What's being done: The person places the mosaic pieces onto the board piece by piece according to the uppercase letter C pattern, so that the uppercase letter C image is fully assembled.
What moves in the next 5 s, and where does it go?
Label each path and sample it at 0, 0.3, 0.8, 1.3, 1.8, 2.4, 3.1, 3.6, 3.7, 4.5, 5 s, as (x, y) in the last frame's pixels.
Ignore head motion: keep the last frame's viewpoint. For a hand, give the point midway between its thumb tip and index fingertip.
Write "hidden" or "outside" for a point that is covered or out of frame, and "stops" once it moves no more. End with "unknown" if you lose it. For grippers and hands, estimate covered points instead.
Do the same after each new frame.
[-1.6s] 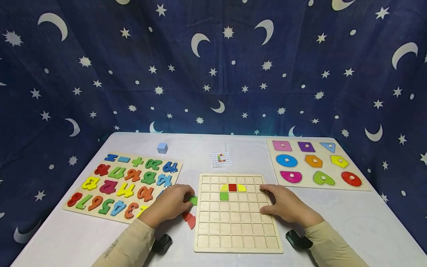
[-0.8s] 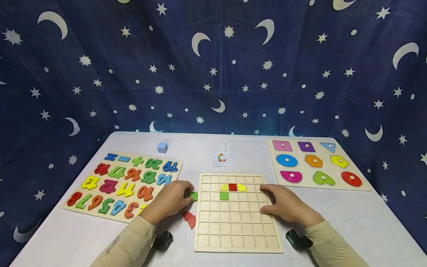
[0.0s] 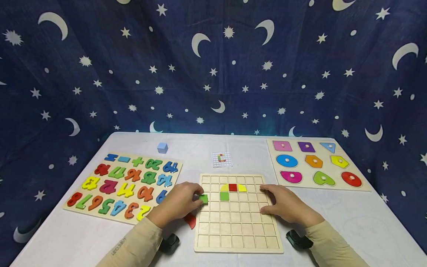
green square mosaic tile: (204, 199) (208, 201) (216, 203) (222, 201) stops
left hand: (204, 200) (208, 201) (216, 203) (222, 201) (223, 201) (224, 201) (225, 201) (224, 202) (225, 202) (208, 195) (198, 195)

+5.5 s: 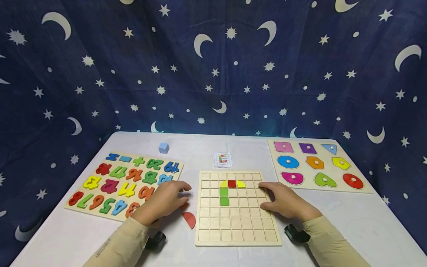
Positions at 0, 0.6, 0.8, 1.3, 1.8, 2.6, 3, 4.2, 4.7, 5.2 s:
left hand: (191, 196) (188, 200) (187, 202) (187, 205) (189, 209) (192, 205) (195, 207) (194, 212) stops

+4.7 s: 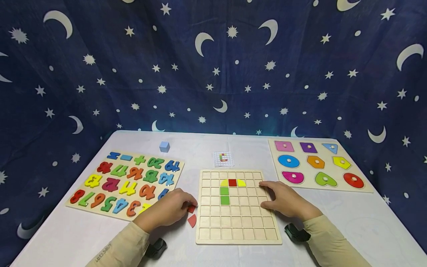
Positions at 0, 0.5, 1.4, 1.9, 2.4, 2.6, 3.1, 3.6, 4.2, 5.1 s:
red quarter-circle mosaic tile: (191, 209) (191, 209) (191, 208) (191, 208) (192, 207) (194, 206) (205, 206) (216, 208) (221, 209) (223, 210)
left hand: (193, 209) (193, 210) (194, 210) (193, 211) (194, 210) (196, 209) (208, 209) (219, 210) (224, 212) (223, 210)

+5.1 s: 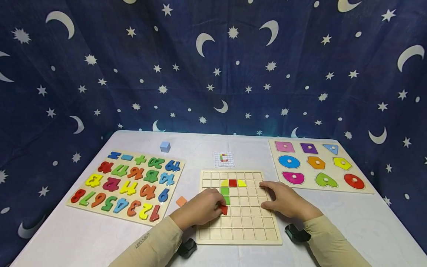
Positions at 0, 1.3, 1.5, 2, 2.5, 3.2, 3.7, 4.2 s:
left hand: (224, 210) (225, 207) (225, 207) (214, 200) (199, 198) (187, 203) stops

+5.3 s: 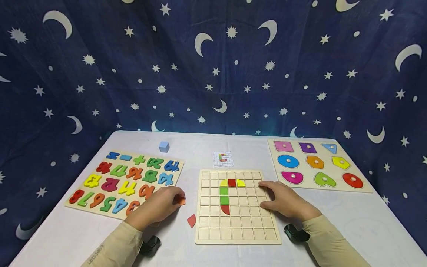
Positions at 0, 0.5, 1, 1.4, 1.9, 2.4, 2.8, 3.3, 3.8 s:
orange square mosaic tile: (181, 201) (187, 199) (192, 199) (196, 200) (200, 199) (208, 199) (214, 201) (219, 200) (224, 200)
left hand: (183, 205) (188, 201) (195, 201) (199, 202) (203, 201) (211, 201) (216, 201) (221, 200) (226, 199)

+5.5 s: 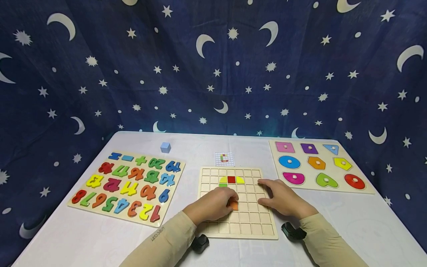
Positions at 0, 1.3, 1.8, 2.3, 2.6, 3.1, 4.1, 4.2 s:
left hand: (235, 206) (235, 206) (226, 198) (209, 193) (201, 197) (192, 206) (192, 215) (191, 215)

